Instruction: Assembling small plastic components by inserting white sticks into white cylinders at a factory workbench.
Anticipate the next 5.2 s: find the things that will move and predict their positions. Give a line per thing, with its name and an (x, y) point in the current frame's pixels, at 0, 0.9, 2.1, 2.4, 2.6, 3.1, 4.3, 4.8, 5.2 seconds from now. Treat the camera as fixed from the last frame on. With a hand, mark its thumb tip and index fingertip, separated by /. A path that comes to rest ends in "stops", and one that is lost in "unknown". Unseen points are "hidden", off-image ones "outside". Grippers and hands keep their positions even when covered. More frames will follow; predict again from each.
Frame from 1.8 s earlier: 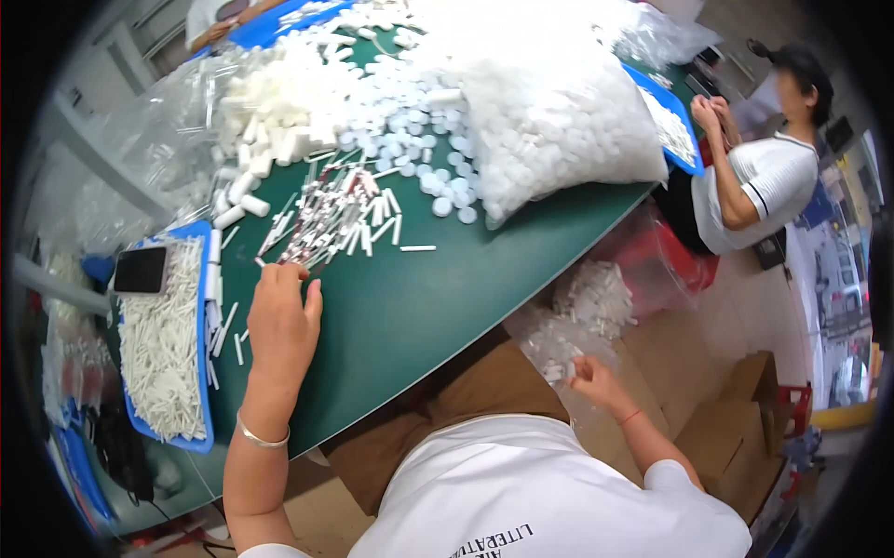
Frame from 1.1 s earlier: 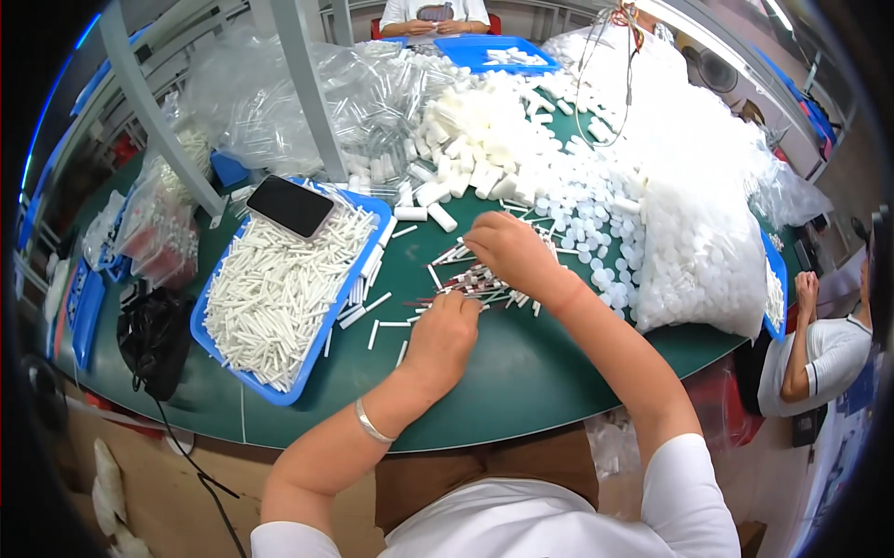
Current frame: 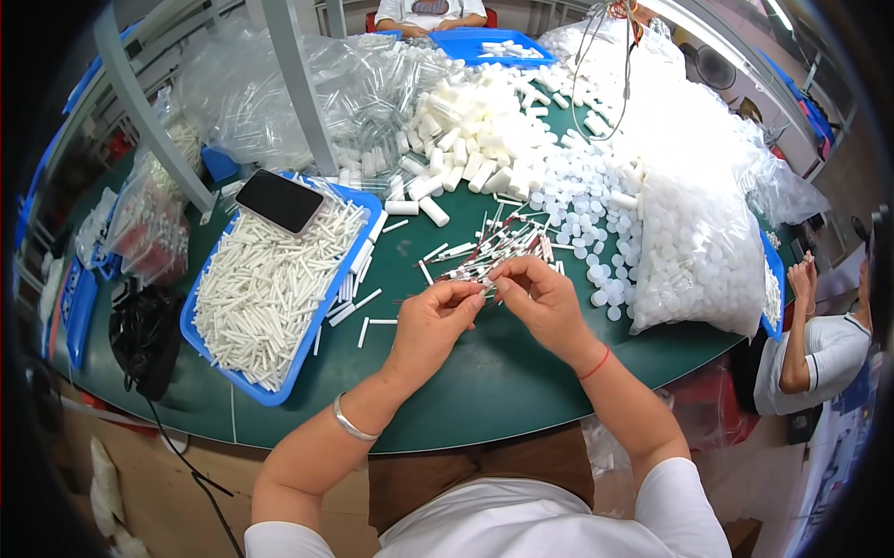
thin red wire with white sleeve: (487, 287) (610, 213) (544, 246) (540, 250) (531, 255) (521, 263) (506, 267) hidden hidden
round translucent cap: hidden hidden (490, 234) (491, 241) (498, 253) (508, 262) hidden hidden hidden
white cylinder: hidden hidden hidden hidden hidden hidden (485, 280) (484, 262) (506, 251)
left hand: (479, 298)/(482, 292) (559, 244)/(560, 232) (492, 242)/(488, 220) (491, 250)/(488, 232) (495, 253)/(495, 244) (505, 268)/(504, 257) (486, 260)/(494, 260) (492, 272)/(477, 248) (404, 188)/(400, 178)
right hand: (504, 279)/(499, 272) (610, 208)/(601, 207) (540, 247)/(540, 241) (537, 254)/(538, 247) (532, 259)/(530, 251) (523, 264)/(521, 265) (508, 269)/(507, 259) (505, 286)/(494, 255) (512, 267)/(517, 247)

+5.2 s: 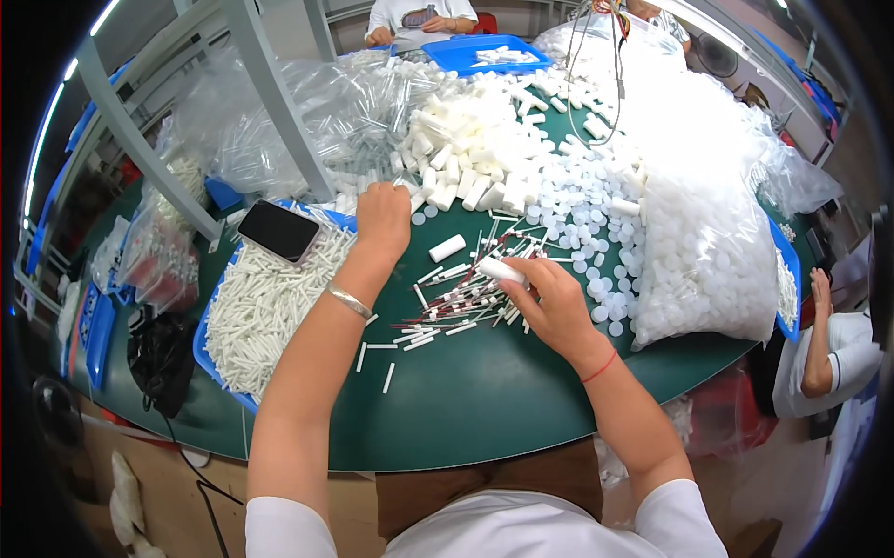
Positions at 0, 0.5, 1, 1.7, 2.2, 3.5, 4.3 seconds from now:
white cylinder: (500, 271) (504, 268) (477, 313) (492, 321) (480, 332) hidden hidden
clear plastic tube: hidden (481, 266) (474, 312) (490, 322) (479, 335) hidden hidden
left hand: (404, 209)/(399, 198) (478, 283)/(482, 262) (499, 314)/(482, 307) (483, 300)/(489, 337) (480, 298)/(489, 336) (490, 328)/(489, 314) (452, 250)/(452, 234)
right hand: (507, 287)/(512, 267) (509, 281)/(506, 260) (486, 321)/(479, 294) (486, 326)/(454, 292) (489, 307)/(456, 292) (608, 492)/(621, 478) (485, 255)/(476, 257)

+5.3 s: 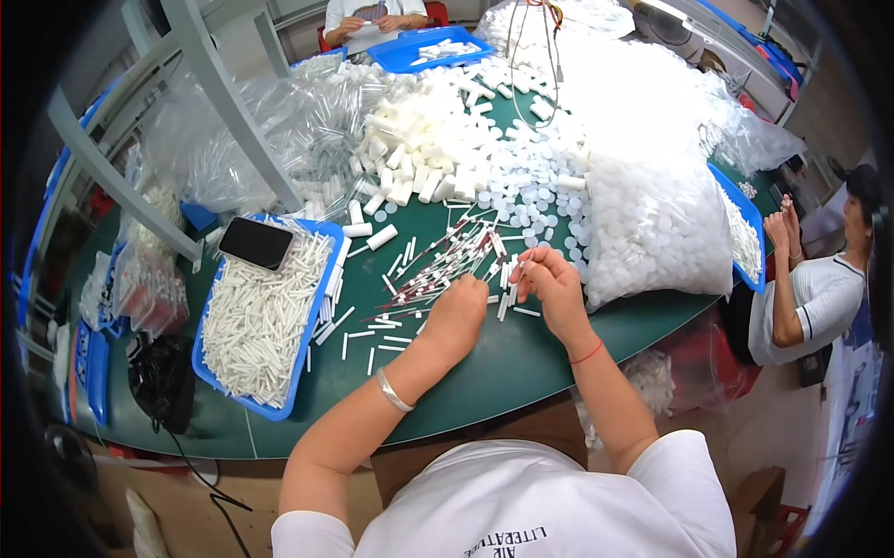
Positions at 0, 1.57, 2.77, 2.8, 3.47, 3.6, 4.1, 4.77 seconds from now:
thin red wire with white sleeve: (520, 272) (516, 266) (537, 262) (537, 262) (528, 269) (523, 271) (517, 272) (512, 259)
round translucent cap: hidden hidden (501, 248) (500, 249) (494, 259) (499, 266) (513, 272) hidden
left hand: (482, 303)/(479, 300) (510, 277)/(504, 275) (502, 257)/(501, 237) (500, 257)/(500, 238) (491, 269)/(490, 251) (495, 269)/(494, 255) (508, 281)/(506, 266) (449, 256)/(453, 251)

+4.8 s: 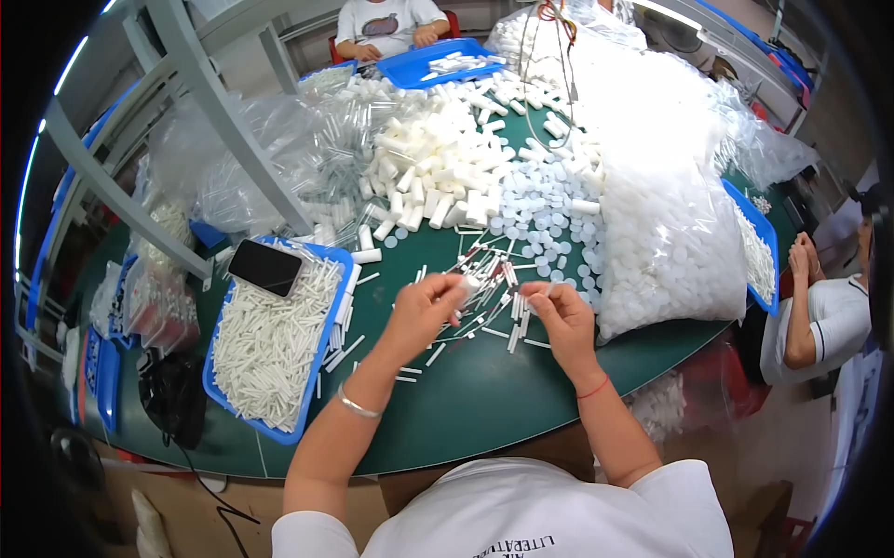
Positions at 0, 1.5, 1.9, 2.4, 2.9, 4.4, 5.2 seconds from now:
white cylinder: (467, 287) (496, 323) (505, 313) (507, 312) (487, 332) (502, 351) (619, 446)
clear plastic tube: hidden hidden hidden (484, 310) (485, 332) (502, 354) (619, 446)
left hand: (455, 288)/(459, 281) (453, 266)/(441, 246) (387, 229)/(384, 215) (490, 317)/(487, 302) (503, 332)/(492, 337) (494, 323)/(512, 354) (477, 375)/(476, 365)
right hand: (536, 298)/(532, 299) (501, 335)/(499, 316) (508, 324)/(509, 306) (509, 324)/(508, 302) (499, 346)/(498, 309) (512, 364)/(496, 316) (609, 462)/(621, 430)

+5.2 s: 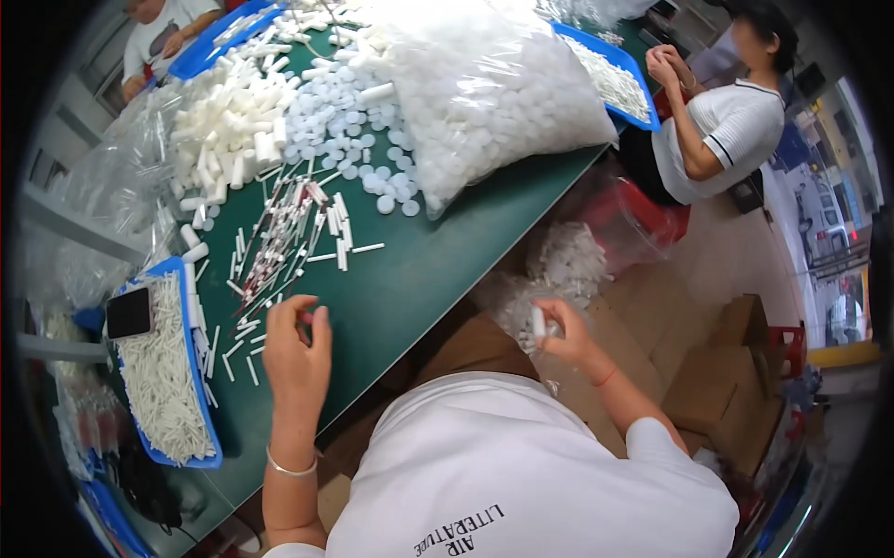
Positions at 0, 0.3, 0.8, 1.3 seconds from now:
left hand: (326, 312)/(319, 302) (298, 316)/(295, 313) (284, 310)/(277, 306) (220, 275)/(219, 269)
right hand: (536, 343)/(534, 304) (538, 341)/(540, 312) (269, 224)/(266, 222) (273, 223)/(273, 221)

